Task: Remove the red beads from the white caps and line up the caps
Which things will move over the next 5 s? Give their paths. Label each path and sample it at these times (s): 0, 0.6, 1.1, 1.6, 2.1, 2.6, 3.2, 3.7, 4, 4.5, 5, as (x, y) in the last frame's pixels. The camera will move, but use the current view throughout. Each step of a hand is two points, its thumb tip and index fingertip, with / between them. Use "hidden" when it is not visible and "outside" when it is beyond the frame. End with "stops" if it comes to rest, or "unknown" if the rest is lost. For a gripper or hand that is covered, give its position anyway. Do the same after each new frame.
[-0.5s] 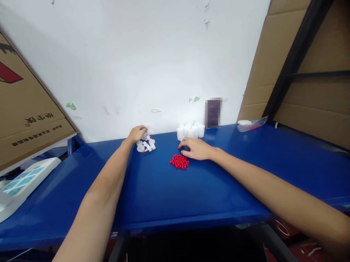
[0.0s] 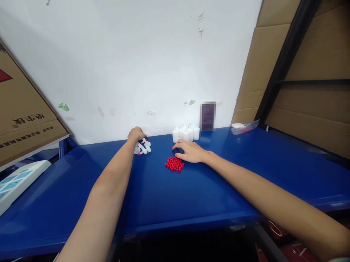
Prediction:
white cap with nozzle: hidden hidden (143, 124) (166, 146) (164, 151) (162, 156) (160, 154) (159, 147) (161, 145) (161, 144) (168, 147)
small red bead: hidden hidden hidden (172, 150) hidden hidden hidden (185, 160) (183, 161) hidden hidden
left hand: (147, 137)/(143, 135) (147, 139)/(143, 135) (145, 127)/(144, 123) (171, 146)/(168, 146) (170, 147)/(165, 156) (165, 151)/(158, 159) (162, 151)/(157, 159) (161, 152)/(160, 147) (159, 148)/(161, 144) (160, 151)/(163, 144) (170, 153)/(170, 146)
right hand: (176, 155)/(172, 151) (173, 151)/(171, 150) (175, 147)/(175, 152) (170, 154)/(173, 154) (169, 155)/(175, 160) (185, 154)/(189, 157) (185, 157)/(190, 161) (184, 155)/(191, 161) (184, 156)/(187, 164) (185, 155)/(185, 164) (181, 150)/(171, 144)

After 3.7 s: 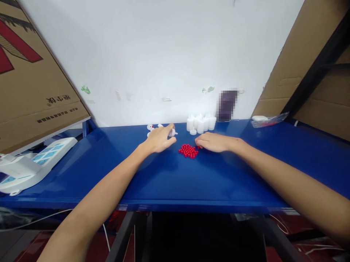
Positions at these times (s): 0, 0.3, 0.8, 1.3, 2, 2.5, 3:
white cap with nozzle: (173, 132) (174, 131) (175, 130) (181, 133) (199, 130) stops
left hand: (174, 138)/(174, 133) (173, 133)/(174, 130) (174, 136)/(176, 130) (184, 139)/(184, 132) (158, 121)/(161, 125) (161, 129)/(164, 128) (162, 138)/(166, 133)
right hand: (198, 142)/(204, 149) (198, 144)/(200, 151) (199, 143)/(198, 151) (196, 137)/(186, 131) (201, 131)/(193, 122) (199, 135)/(192, 126) (198, 135)/(190, 126)

